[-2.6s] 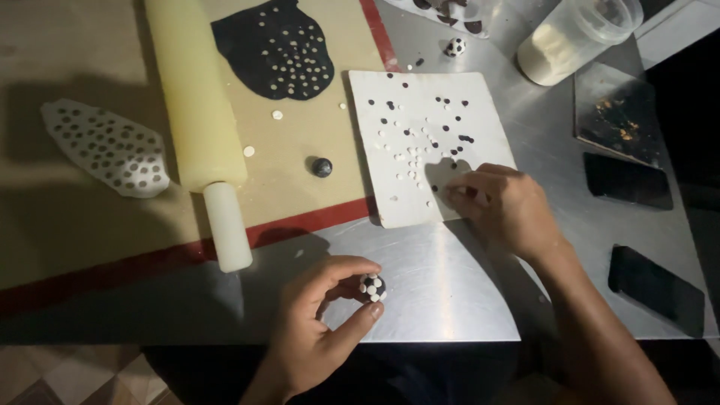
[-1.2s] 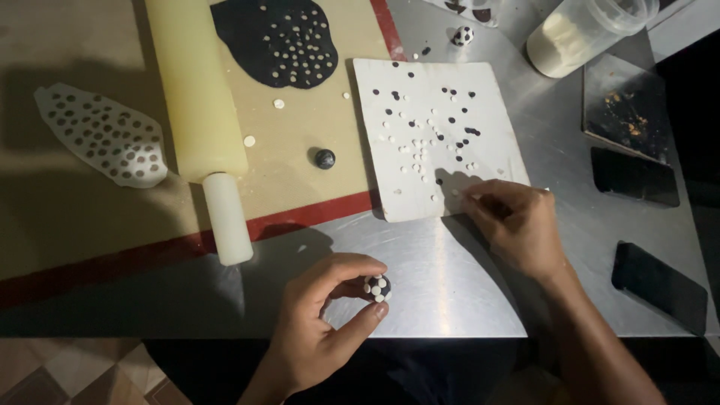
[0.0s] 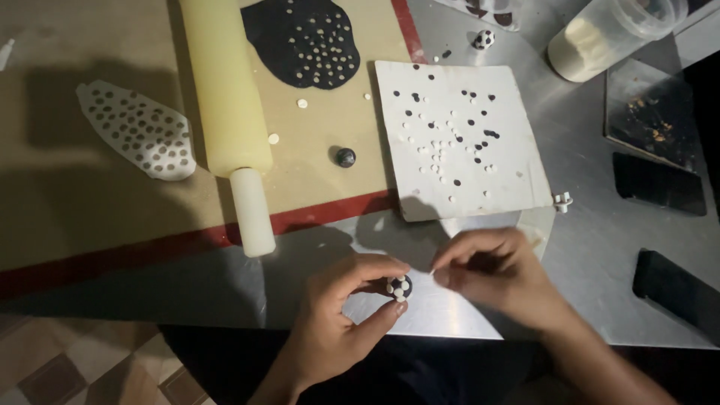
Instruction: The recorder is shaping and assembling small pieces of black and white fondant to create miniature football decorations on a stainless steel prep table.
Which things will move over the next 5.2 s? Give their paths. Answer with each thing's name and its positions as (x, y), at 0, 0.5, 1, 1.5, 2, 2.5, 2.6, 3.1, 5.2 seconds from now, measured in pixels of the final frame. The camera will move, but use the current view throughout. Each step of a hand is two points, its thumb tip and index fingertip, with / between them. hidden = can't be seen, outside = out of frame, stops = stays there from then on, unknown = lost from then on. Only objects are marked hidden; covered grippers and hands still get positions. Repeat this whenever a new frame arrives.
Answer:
miniature black and white fondant football: (399, 287) (402, 293) (402, 295) (402, 286) (391, 281) (395, 294) (394, 290) (397, 291) (512, 285)
small white fondant dot: (432, 273) (413, 290) hidden hidden hidden hidden hidden hidden hidden
left hand: (401, 304)/(402, 271) (402, 306)/(403, 278) (401, 307)/(404, 279) (399, 307)/(401, 271) (390, 299)/(392, 266) (386, 301)/(392, 277) (385, 300)/(389, 269) (384, 299)/(384, 280) (389, 351)/(382, 342)
right hand: (445, 277)/(439, 268) (423, 294)/(420, 287) (423, 297)/(426, 290) (417, 294)/(421, 282) (406, 298)/(411, 283) (401, 307)/(408, 280) (399, 307)/(405, 280) (395, 306)/(402, 276) (605, 274)/(614, 284)

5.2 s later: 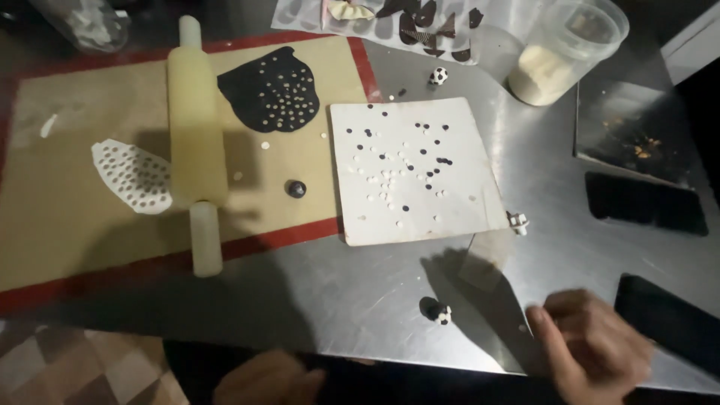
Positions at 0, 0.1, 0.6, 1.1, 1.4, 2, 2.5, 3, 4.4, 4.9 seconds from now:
miniature black and white fondant football: (442, 316) (442, 316) (437, 319) (426, 302) (425, 303) (428, 315) (427, 313) (422, 309) stops
left hand: (320, 381)/(312, 370) (360, 363)/(343, 348) (441, 350)/(434, 304) (432, 326)/(426, 296) (432, 328)/(424, 290) (426, 334)/(432, 301) (431, 334)/(434, 293) (428, 327)/(433, 284) stops
right hand: (535, 306)/(545, 318) (510, 272)/(517, 255) (434, 184)/(425, 171) (435, 174)/(425, 168) (433, 180)/(427, 171) (466, 237)/(457, 231) (451, 316)/(447, 306) (445, 320)/(441, 308) (444, 324)/(438, 312) (445, 316)/(440, 302)

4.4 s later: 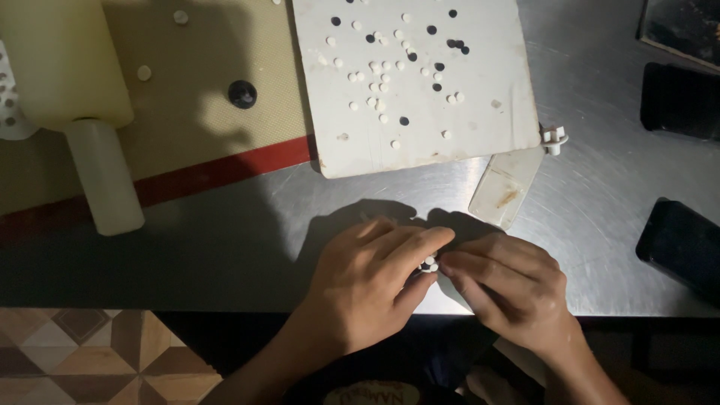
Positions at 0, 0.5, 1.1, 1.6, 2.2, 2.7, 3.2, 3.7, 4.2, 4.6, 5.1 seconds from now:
miniature black and white fondant football: (429, 263) (429, 262) (429, 261) (429, 262) (429, 256) (437, 258) (436, 254) (435, 251) stops
small white fondant dot: (452, 99) (452, 99) (452, 99) (452, 99) (452, 99) (452, 99) (452, 99) (454, 175) (457, 251) (450, 255) hidden
left hand: (433, 278)/(446, 227) (433, 278)/(448, 228) (433, 280)/(447, 226) (435, 280)/(450, 225) (433, 273)/(446, 226) (437, 280)/(450, 232) (436, 277)/(447, 225) (433, 264)/(444, 219) (436, 263)/(444, 206) (438, 259)/(448, 194) (441, 263)/(447, 198)
right hand: (453, 270)/(448, 256) (455, 259)/(451, 242) (453, 257)/(449, 240) (447, 258)/(447, 243) (486, 234)/(488, 218) (474, 43)/(464, 32) (467, 80)/(459, 72) (479, 126)/(471, 114) (462, 259)/(463, 248) (457, 264)/(458, 250) (455, 265)/(453, 248)

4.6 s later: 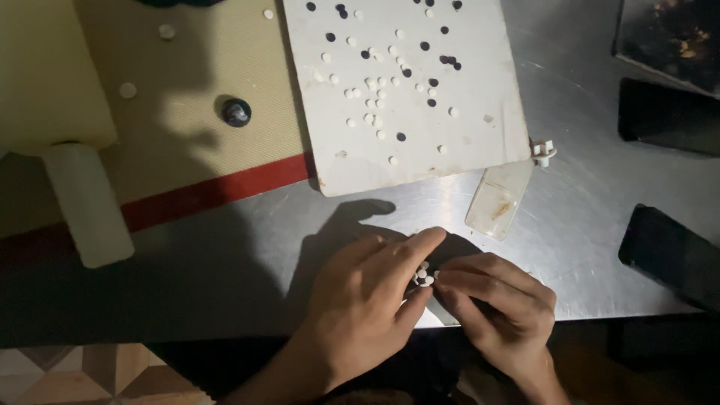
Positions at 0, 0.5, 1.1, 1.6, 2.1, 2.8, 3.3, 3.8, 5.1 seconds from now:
miniature black and white fondant football: (423, 275) (422, 273) (422, 274) (428, 289) (430, 288) (433, 288) (432, 281) stops
left hand: (429, 286)/(440, 226) (430, 287)/(437, 226) (427, 286)/(440, 227) (424, 293)/(449, 247) (423, 287)/(446, 247) (433, 304)/(449, 248) (429, 298)/(449, 235) (430, 293)/(453, 234) (428, 293)/(447, 244)
right hand: (445, 288)/(447, 274) (444, 288)/(442, 272) (448, 273)/(452, 256) (473, 141)/(465, 121) (421, 88)/(420, 78) (428, 94)/(426, 82) (459, 283)/(460, 265) (441, 295)/(450, 278) (452, 285)/(458, 266)

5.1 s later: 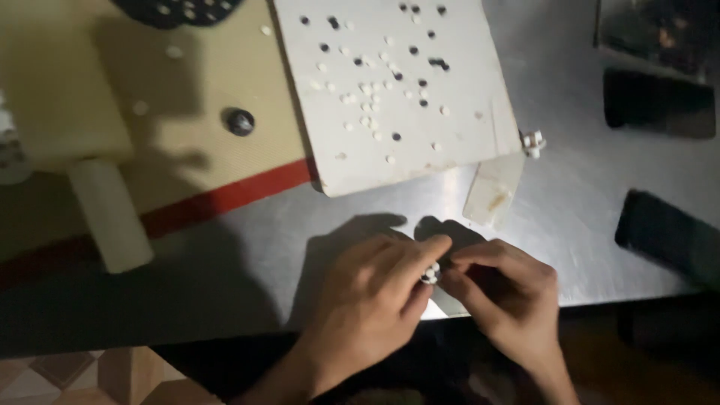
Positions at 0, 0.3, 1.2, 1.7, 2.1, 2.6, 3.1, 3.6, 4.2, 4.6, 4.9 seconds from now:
miniature black and white fondant football: (430, 272) (428, 271) hidden hidden hidden (429, 271) (424, 271) (413, 276) stops
left hand: (429, 284)/(443, 235) (424, 285)/(438, 242) (414, 284)/(431, 244) (407, 281)/(426, 244) (412, 278)/(426, 251) (428, 284)/(436, 248) (424, 285)/(430, 243) (416, 288)/(419, 248) (413, 287)/(419, 245) stops
right hand: (452, 277)/(456, 258) (465, 163)/(454, 146) (373, 78)/(375, 71) (373, 73)/(377, 62) (405, 83)/(394, 80) (477, 232)/(467, 230) (445, 258)/(435, 231) (442, 274)/(436, 262) (439, 276)/(429, 266) stops

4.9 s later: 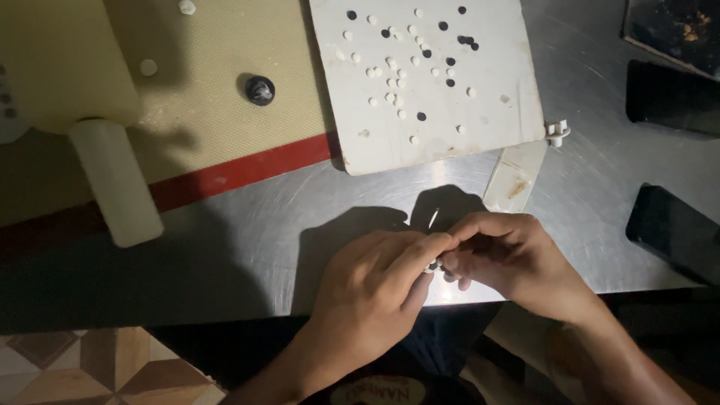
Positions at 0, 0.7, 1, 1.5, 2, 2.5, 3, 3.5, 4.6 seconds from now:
left hand: (429, 270)/(447, 228) (432, 271)/(444, 232) (427, 273)/(442, 233) (444, 287)/(441, 230) (430, 285)/(448, 235) (429, 288)/(443, 241) (428, 273)/(448, 226) (438, 272)/(454, 223) (430, 268)/(446, 217)
right hand: (451, 265)/(442, 253) (448, 261)/(445, 249) (454, 261)/(450, 249) (499, 234)/(496, 219) (458, 39)/(451, 21) (445, 18)/(439, 3) (508, 191)/(507, 179) (447, 270)/(455, 260) (445, 269)/(445, 258)

